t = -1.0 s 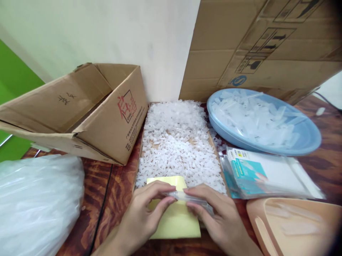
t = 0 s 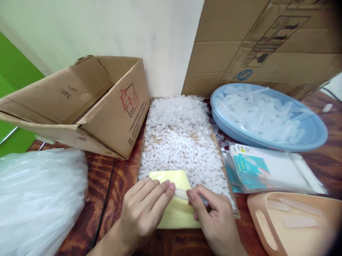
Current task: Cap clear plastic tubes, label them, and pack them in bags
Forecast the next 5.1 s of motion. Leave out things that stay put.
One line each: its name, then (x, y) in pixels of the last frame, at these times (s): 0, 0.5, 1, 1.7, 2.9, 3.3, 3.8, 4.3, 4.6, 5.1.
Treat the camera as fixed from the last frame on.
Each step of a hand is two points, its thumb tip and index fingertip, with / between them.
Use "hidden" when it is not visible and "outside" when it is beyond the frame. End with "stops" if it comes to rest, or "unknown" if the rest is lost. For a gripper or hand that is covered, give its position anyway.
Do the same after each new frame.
yellow sticker sheet: (175, 202) (175, 202) (175, 198) (170, 180) (186, 190) (169, 185) (176, 202) (184, 203) (182, 211) (178, 186)
clear plastic tube: (187, 196) (189, 196) (225, 180) hidden hidden (206, 195) (214, 196) (218, 191) (222, 195) (216, 194)
left hand: (170, 193)/(176, 189) (172, 195)/(180, 188) (174, 209)/(183, 193) (167, 185)/(174, 178) (154, 170)/(155, 182) (165, 181)/(164, 171) (172, 189)/(169, 178) (173, 189)/(176, 192) (166, 181)/(173, 178) (170, 179)/(168, 173)
right hand: (187, 192)/(189, 207) (190, 195)/(186, 196) (229, 171)/(222, 174) (191, 190)/(187, 188) (192, 200)/(194, 211) (183, 197)/(184, 195) (191, 193)/(190, 195) (194, 184)/(191, 185) (197, 184)/(192, 180) (191, 192)/(186, 184)

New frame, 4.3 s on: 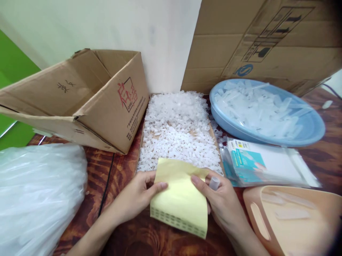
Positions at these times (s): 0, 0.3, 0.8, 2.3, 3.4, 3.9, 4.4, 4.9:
yellow sticker sheet: (181, 196) (178, 203) (175, 179) (175, 171) (175, 171) (175, 169) (174, 170) (175, 165)
clear plastic tube: (214, 184) (217, 187) (212, 186) (206, 189) (205, 192) (202, 194) (201, 196) (205, 189)
left hand: (170, 182)/(173, 185) (164, 175)/(171, 172) (167, 173)/(166, 167) (164, 181)/(169, 170) (171, 186)/(176, 185) (170, 185)/(174, 187) (166, 184)/(170, 189) (165, 182)/(168, 188)
right hand: (190, 177)/(188, 179) (193, 178)/(190, 174) (187, 185)/(184, 178) (183, 184)/(182, 195) (182, 185)/(182, 200) (179, 186)/(181, 202) (178, 187)/(180, 205) (184, 182)/(193, 196)

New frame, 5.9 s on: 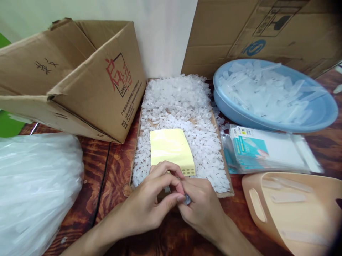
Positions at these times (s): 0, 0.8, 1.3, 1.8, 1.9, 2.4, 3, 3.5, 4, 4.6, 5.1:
clear plastic tube: (186, 199) (188, 198) (195, 198) (185, 190) (187, 192) (188, 191) (285, 222) stops
clear plastic tube: hidden hidden hidden hidden hidden hidden hidden (251, 106) (252, 181) (190, 167) (188, 174)
left hand: (181, 195)/(183, 200) (190, 191)/(184, 190) (187, 211)/(200, 196) (190, 235)/(201, 198) (193, 237)/(205, 201) (180, 204)/(197, 205) (173, 186)/(177, 184) (179, 188)/(174, 187) (176, 185)/(176, 188) (171, 174)/(176, 170) (166, 172)/(172, 173)
right hand: (177, 188)/(177, 200) (179, 186)/(178, 197) (181, 188)/(196, 204) (201, 190)/(198, 212) (201, 191)/(194, 208) (207, 197)/(213, 222) (303, 127)/(290, 131) (245, 105)/(249, 109) (234, 176)/(250, 174) (193, 167)/(185, 165) (190, 177)/(183, 173)

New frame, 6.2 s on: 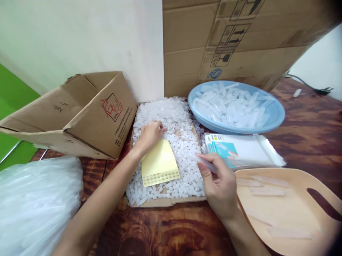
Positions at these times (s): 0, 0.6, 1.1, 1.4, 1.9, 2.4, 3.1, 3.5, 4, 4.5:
clear plastic tube: (208, 165) (195, 167) (167, 176) (167, 182) (166, 181) (169, 186) (176, 202) (184, 175) (184, 168) (188, 174)
small white plastic cap: (163, 129) (160, 140) (153, 174) (151, 179) (154, 182) hidden hidden hidden hidden hidden
left hand: (165, 128)/(162, 129) (161, 141)/(163, 137) (153, 171)/(152, 170) (156, 182)/(158, 178) (153, 186)/(158, 179) (158, 194)/(169, 181) (167, 207)/(157, 219) (157, 184)/(156, 169) (150, 176)/(153, 169) (143, 175)/(145, 166)
right hand: (199, 161)/(196, 158) (192, 167)/(187, 163) (172, 181)/(164, 174) (166, 180)/(162, 183) (168, 179)/(165, 173) (169, 192)/(164, 182) (157, 216)/(156, 215) (178, 175)/(173, 172) (183, 165)/(176, 166) (174, 173)/(177, 170)

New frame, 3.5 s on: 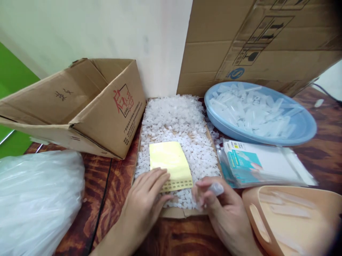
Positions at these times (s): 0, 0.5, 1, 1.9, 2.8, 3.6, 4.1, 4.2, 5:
yellow sticker sheet: (170, 166) (170, 164) (173, 165) (185, 177) stops
clear plastic tube: (212, 191) (209, 181) (213, 189) (204, 206) (203, 209) (202, 209) (201, 209) (201, 210) (204, 206)
left hand: (171, 194)/(172, 176) (163, 182)/(167, 175) (158, 183)/(162, 174) (169, 197)/(177, 195) (165, 195)/(172, 197) (165, 194)/(172, 195) (164, 193)/(172, 196) (164, 194)/(171, 196) (163, 196)/(172, 200)
right hand: (205, 190)/(195, 184) (209, 178)/(198, 176) (198, 186)/(196, 181) (179, 195)/(174, 192) (179, 197)/(172, 192) (178, 196)/(170, 190) (178, 198)/(171, 191) (178, 197)/(171, 192) (179, 194)/(173, 195)

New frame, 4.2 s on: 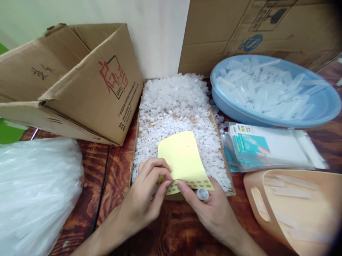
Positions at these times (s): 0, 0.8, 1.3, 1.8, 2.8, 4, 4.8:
yellow sticker sheet: (183, 161) (184, 163) (184, 143) stops
clear plastic tube: (202, 194) (206, 191) (217, 165) (177, 184) (176, 185) hidden (191, 194)
left hand: (163, 179)/(171, 181) (162, 181)/(171, 185) (165, 173)/(163, 180) (171, 179)/(169, 185) (170, 180)/(170, 184) (174, 198)/(188, 189) (184, 203)/(202, 202)
right hand: (178, 183)/(171, 177) (179, 180)/(172, 180) (210, 166)/(202, 157) (180, 185)/(172, 186) (179, 187)/(169, 184) (190, 195)/(182, 202) (202, 190)/(186, 202)

